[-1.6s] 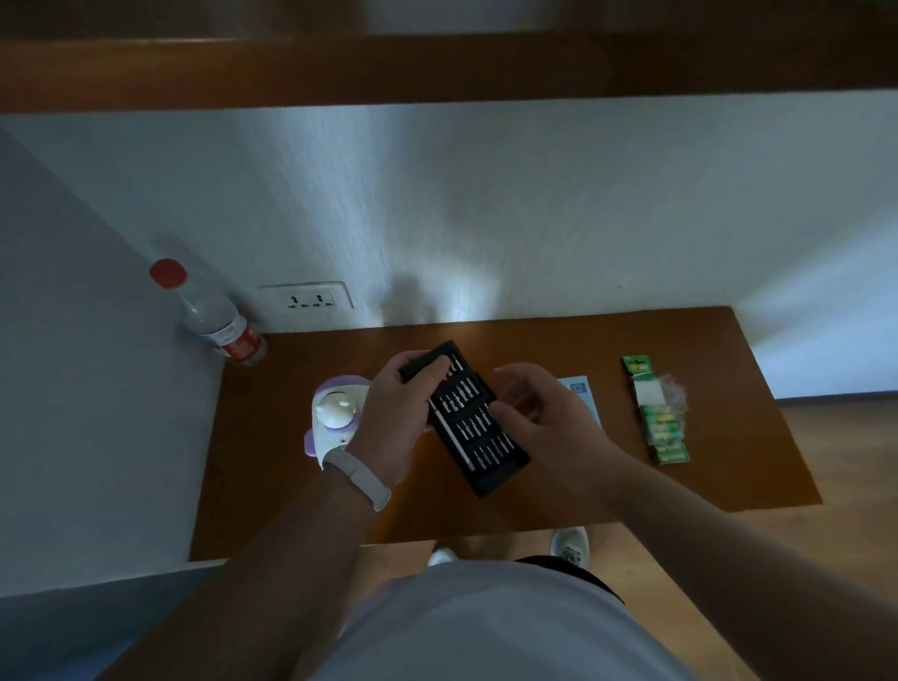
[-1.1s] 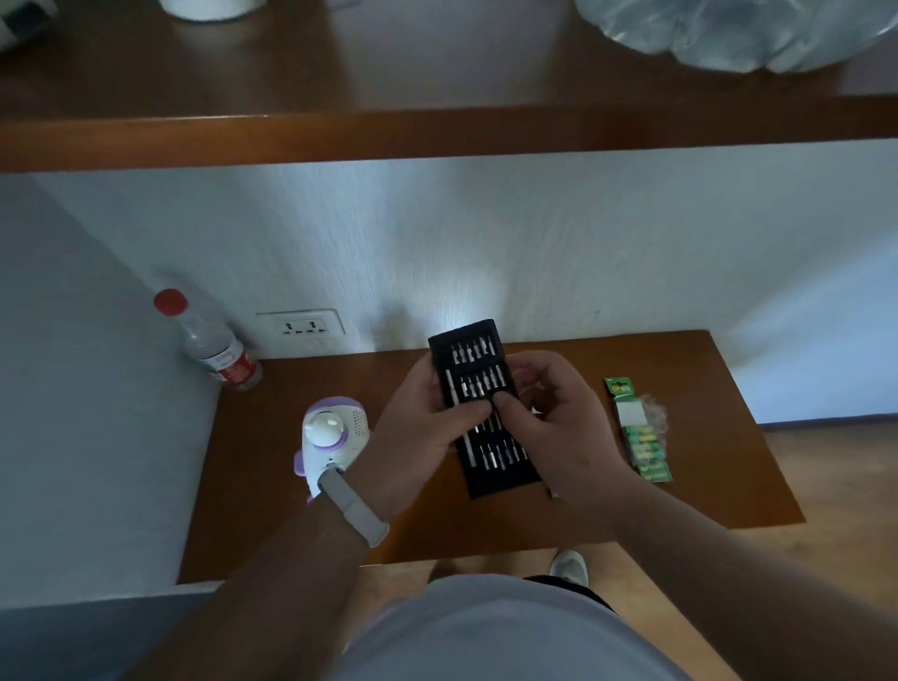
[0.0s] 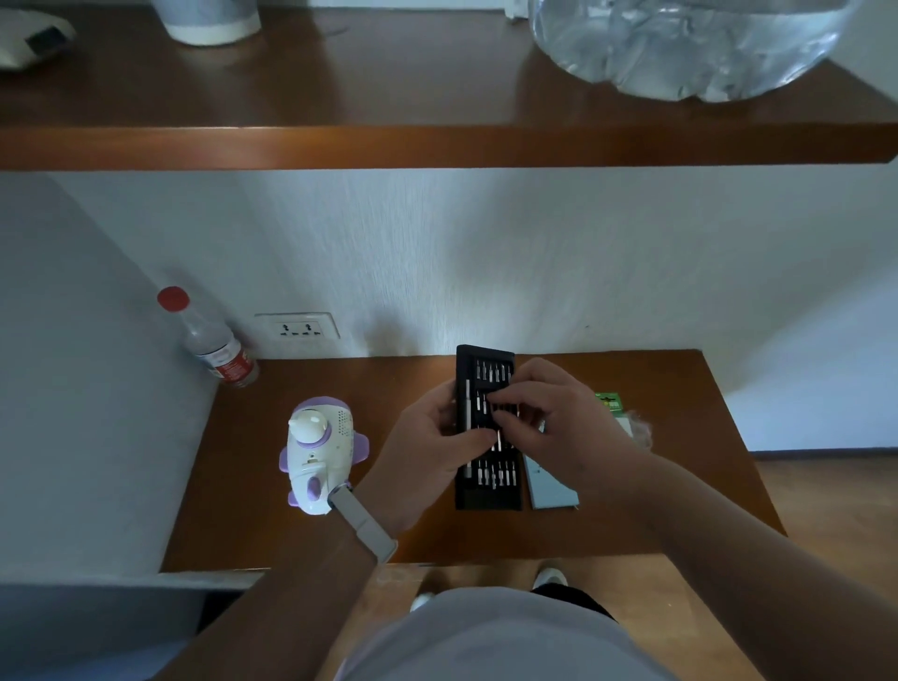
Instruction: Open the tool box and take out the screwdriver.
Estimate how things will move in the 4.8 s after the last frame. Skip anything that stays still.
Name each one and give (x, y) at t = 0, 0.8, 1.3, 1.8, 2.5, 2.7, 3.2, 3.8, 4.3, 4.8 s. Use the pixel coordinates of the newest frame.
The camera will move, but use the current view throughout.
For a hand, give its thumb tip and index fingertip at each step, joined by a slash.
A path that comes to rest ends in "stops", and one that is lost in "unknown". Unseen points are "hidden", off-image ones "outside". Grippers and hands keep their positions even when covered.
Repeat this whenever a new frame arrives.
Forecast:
black screwdriver bit tray: (487, 428) (535, 402) (521, 382) (519, 385) (502, 389) (495, 384) (490, 399) (484, 395) (484, 401) (489, 407)
left hand: (494, 433)/(494, 388) (541, 406)/(544, 373) (526, 385)/(529, 355) (523, 389)/(528, 359) (506, 390)/(511, 361) (498, 385)/(503, 357) (489, 399)/(491, 371) (477, 390)/(459, 346) (455, 370)/(452, 350) (463, 382)/(463, 365)
right hand: (494, 413)/(483, 396) (545, 392)/(542, 394) (531, 359)/(524, 365) (524, 358)/(527, 370) (511, 362)/(502, 364) (517, 364)/(495, 344) (530, 397)/(532, 393) (492, 382)/(477, 385) (487, 385)/(484, 398) (491, 389)/(493, 404)

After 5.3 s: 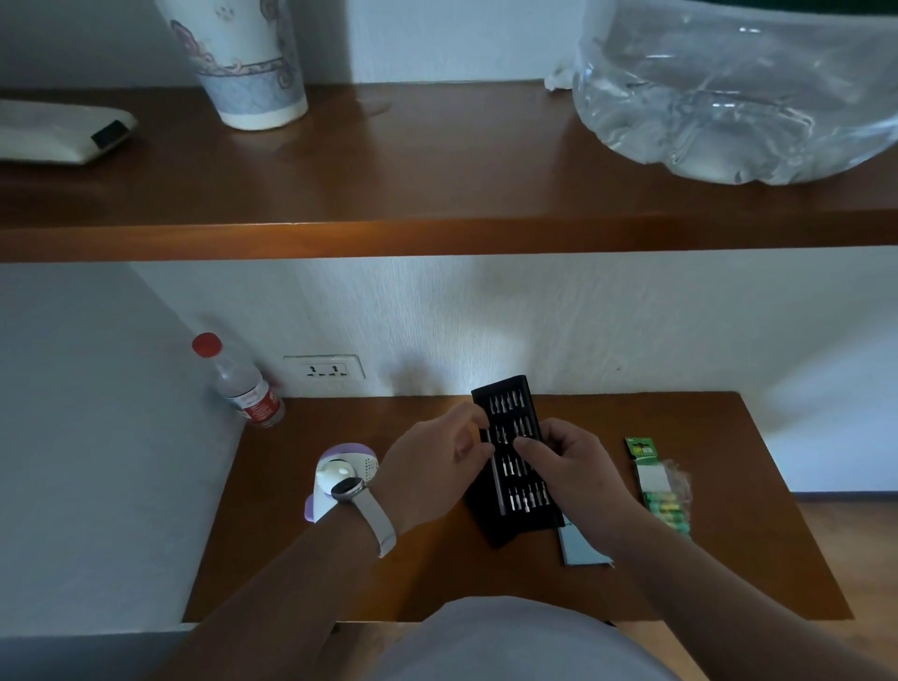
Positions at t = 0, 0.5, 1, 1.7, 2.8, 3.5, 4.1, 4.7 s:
black screwdriver bit tray: (515, 454) (510, 461) (496, 480) (461, 513) (471, 513) stops
black tool box cover: (485, 517) (485, 517) (485, 517) (485, 517) (503, 472) (510, 476) (521, 490) (521, 490)
silver screwdriver handle: (495, 473) (487, 480) (452, 490) (385, 535) (390, 540) (410, 556) (431, 540) (515, 510)
left hand: (491, 440)/(488, 423) (495, 446)/(478, 440) (455, 467)/(459, 460) (400, 508)/(410, 499) (403, 515)/(409, 509) (415, 528)/(420, 526) (438, 506)/(448, 499) (503, 474)/(514, 468)
right hand: (517, 438)/(519, 452) (510, 446)/(513, 462) (500, 466)/(499, 479) (458, 505)/(464, 516) (486, 495)/(499, 497) (492, 503)/(500, 511) (510, 497)/(505, 504) (566, 484)/(545, 479)

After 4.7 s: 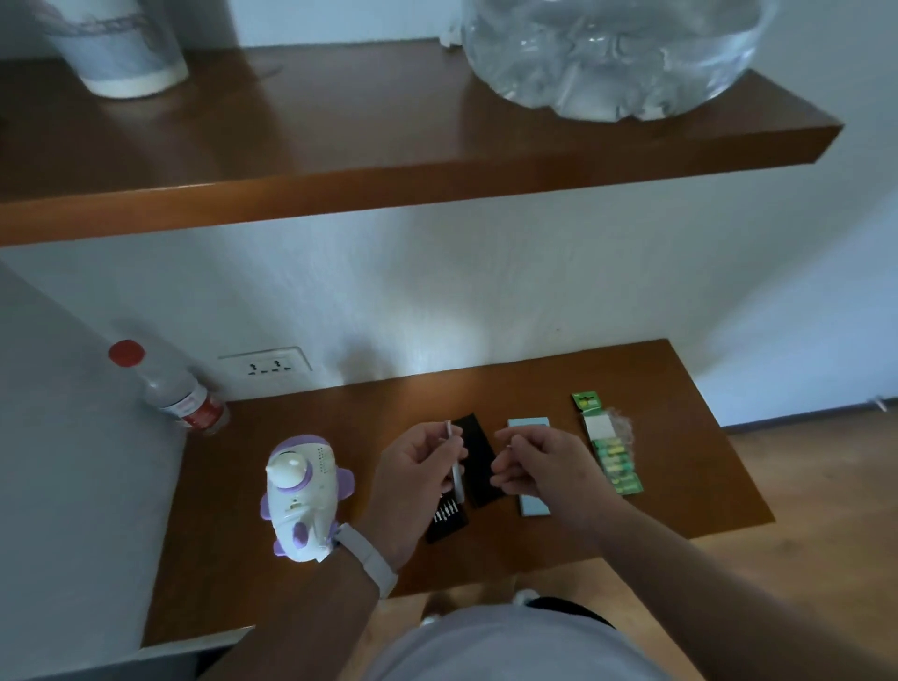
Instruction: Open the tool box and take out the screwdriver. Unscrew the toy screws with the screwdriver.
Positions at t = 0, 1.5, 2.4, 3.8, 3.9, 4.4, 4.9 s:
silver screwdriver handle: (455, 462) (555, 425) (603, 422) (477, 467) (449, 476) (323, 465) (329, 464)
small screwdriver bit: hidden hidden (610, 376) (430, 432) (398, 443) (294, 435) (315, 425)
left hand: (453, 439)/(462, 431) (553, 403)/(559, 398) (606, 387)/(615, 390) (451, 438)/(456, 451) (425, 445)/(430, 463) (257, 485)/(248, 471) (286, 498)/(289, 477)
right hand: (514, 439)/(494, 438) (584, 393)/(576, 403) (613, 366)/(609, 374) (464, 451)/(466, 471) (433, 461)/(435, 485) (326, 462)/(325, 485) (329, 461)/(320, 477)

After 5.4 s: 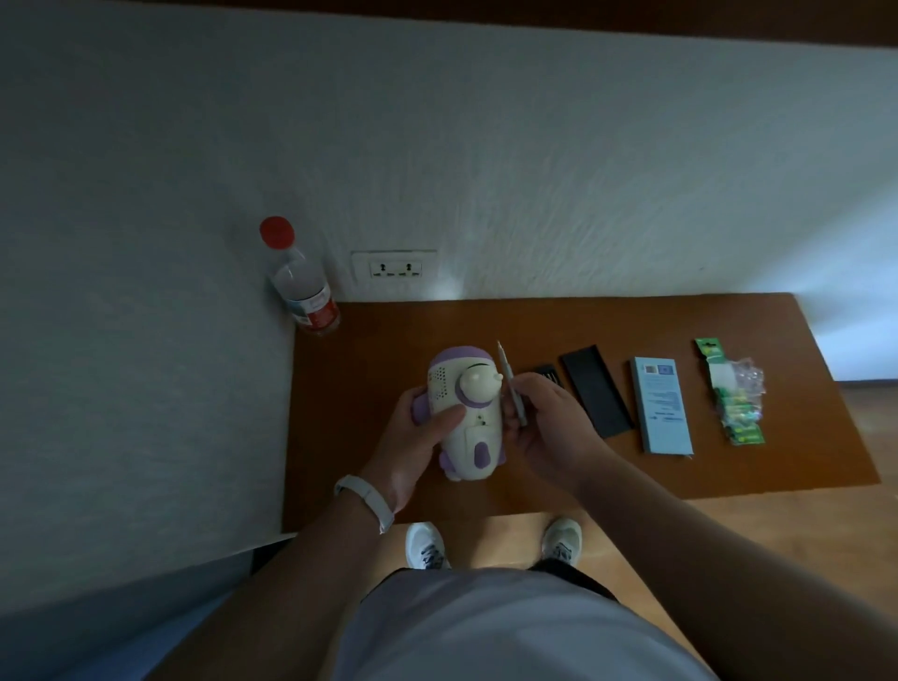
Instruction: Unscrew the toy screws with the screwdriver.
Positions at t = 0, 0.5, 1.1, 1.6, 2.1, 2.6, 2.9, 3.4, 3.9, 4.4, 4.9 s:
silver screwdriver handle: (514, 389) (576, 357) (741, 368) (735, 360) (752, 358) (789, 353) (821, 351) (861, 362) outside outside outside
small screwdriver bit: (500, 345) (558, 297) (664, 352) (663, 351) (687, 359) (728, 351) (761, 352) (801, 360) (892, 362) outside outside
white and purple toy: (466, 413) (502, 364) (563, 340) (574, 340) (598, 345) (668, 332) (687, 331) (724, 337) (767, 341) (779, 333) (810, 325)
tiny screw: hidden hidden (645, 352) (645, 352) (685, 361) (728, 353) (759, 354) (799, 362) (884, 363) (887, 350) (896, 342)
left hand: (466, 415)/(445, 390) (518, 369)/(466, 333) (597, 350)/(500, 306) (589, 345)/(525, 310) (616, 358)/(562, 315) (714, 344)/(617, 287) (739, 345)/(631, 288) (775, 340)/(669, 294) (802, 347)/(721, 302) (804, 338)/(737, 296) (830, 327)/(766, 281)
right hand: (509, 384)/(509, 401) (576, 346)/(570, 372) (722, 371)/(743, 386) (721, 364)/(735, 373) (743, 361)/(728, 371) (782, 347)/(773, 368) (796, 352)/(807, 359) (838, 358)/(853, 379) outside outside outside

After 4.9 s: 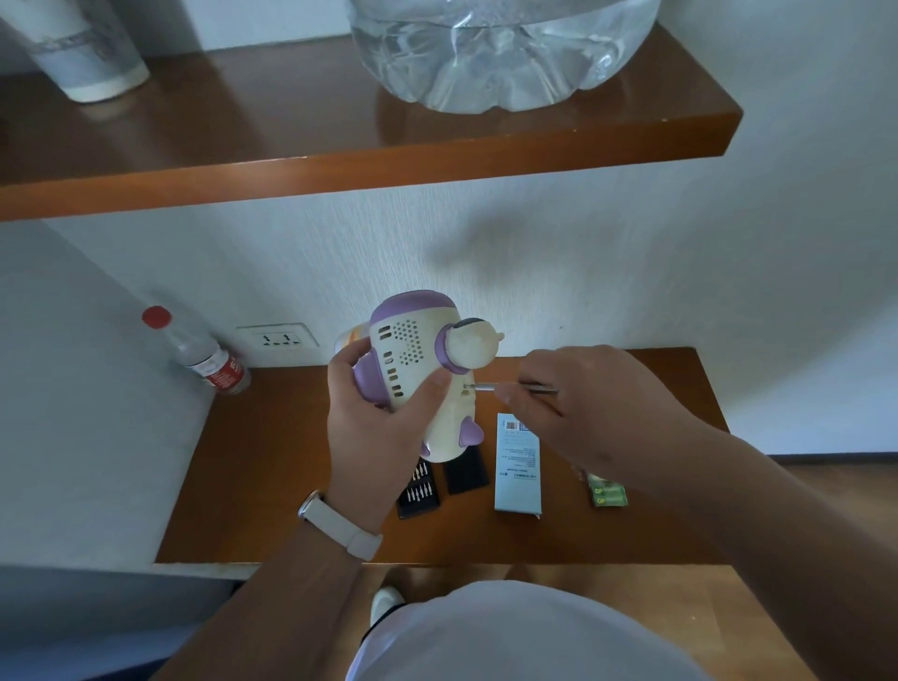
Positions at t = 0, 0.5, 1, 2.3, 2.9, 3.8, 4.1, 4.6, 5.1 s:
silver screwdriver handle: (522, 388) (524, 373) (518, 369) (493, 375) (429, 385) (328, 414) (345, 439) (366, 459) (376, 467)
small screwdriver bit: (473, 386) (468, 374) (464, 369) (441, 378) (367, 381) (264, 397) (302, 416) (343, 438) (351, 451)
white and purple toy: (422, 374) (413, 355) (409, 354) (388, 363) (336, 367) (206, 387) (175, 399) (166, 426) (164, 434)
tiny screw: (467, 386) (463, 374) (459, 370) (436, 380) (363, 380) (109, 432) stops
left hand: (440, 375)/(375, 339) (444, 351)/(361, 313) (433, 362)/(366, 316) (412, 371)/(345, 325) (353, 374)/(299, 336) (197, 390)/(196, 354) (170, 400)/(169, 368) (165, 421)/(161, 397) (162, 431)/(154, 409)
right hand: (496, 381)/(527, 402) (501, 365)/(538, 391) (491, 365)/(510, 372) (466, 370)/(508, 390) (380, 371)/(426, 390) (301, 413)/(280, 431) (319, 440)/(311, 452) (345, 465)/(350, 471) (361, 470)/(371, 472)

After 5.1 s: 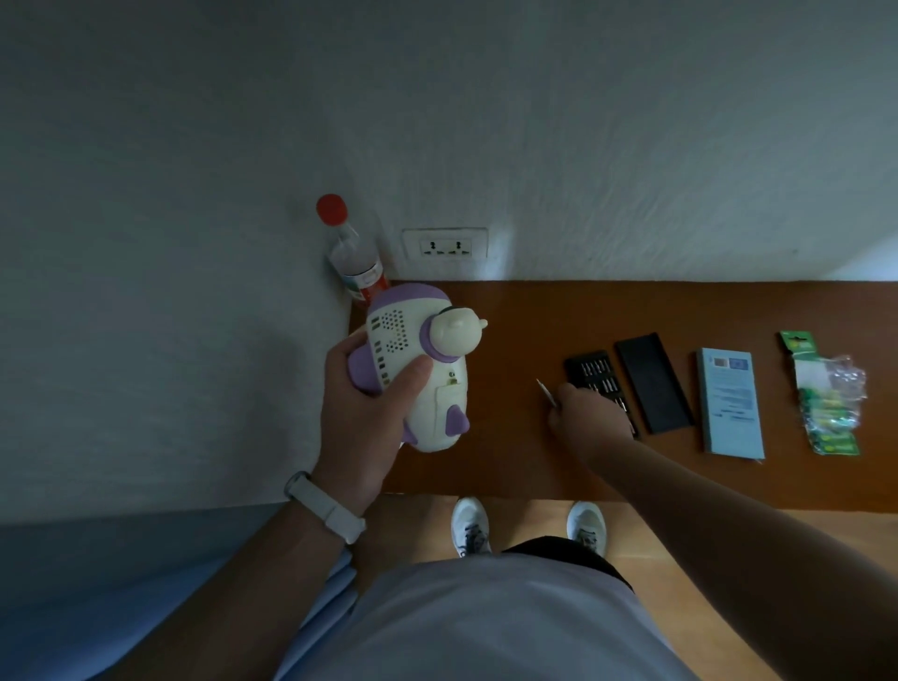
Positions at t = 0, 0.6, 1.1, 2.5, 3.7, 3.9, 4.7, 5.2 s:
silver screwdriver handle: (551, 399) (573, 411) (573, 411) (573, 411) (573, 411) (573, 411) (573, 411) hidden
white and purple toy: (417, 365) (508, 324) (666, 289) (722, 309) (633, 340) (655, 334) outside outside
tiny screw: (452, 378) (452, 378) (739, 310) hidden (677, 377) (677, 377) hidden hidden
left hand: (439, 364)/(379, 331) (538, 322)/(467, 280) (703, 300)/(620, 237) (748, 308)/(670, 266) (650, 331)/(588, 312) (678, 327)/(608, 303) outside/(895, 270) outside
right hand: (556, 404)/(564, 407) (592, 360)/(584, 350) (716, 317)/(719, 310) (790, 327)/(791, 333) (690, 362)/(694, 367) (738, 353)/(737, 359) outside outside

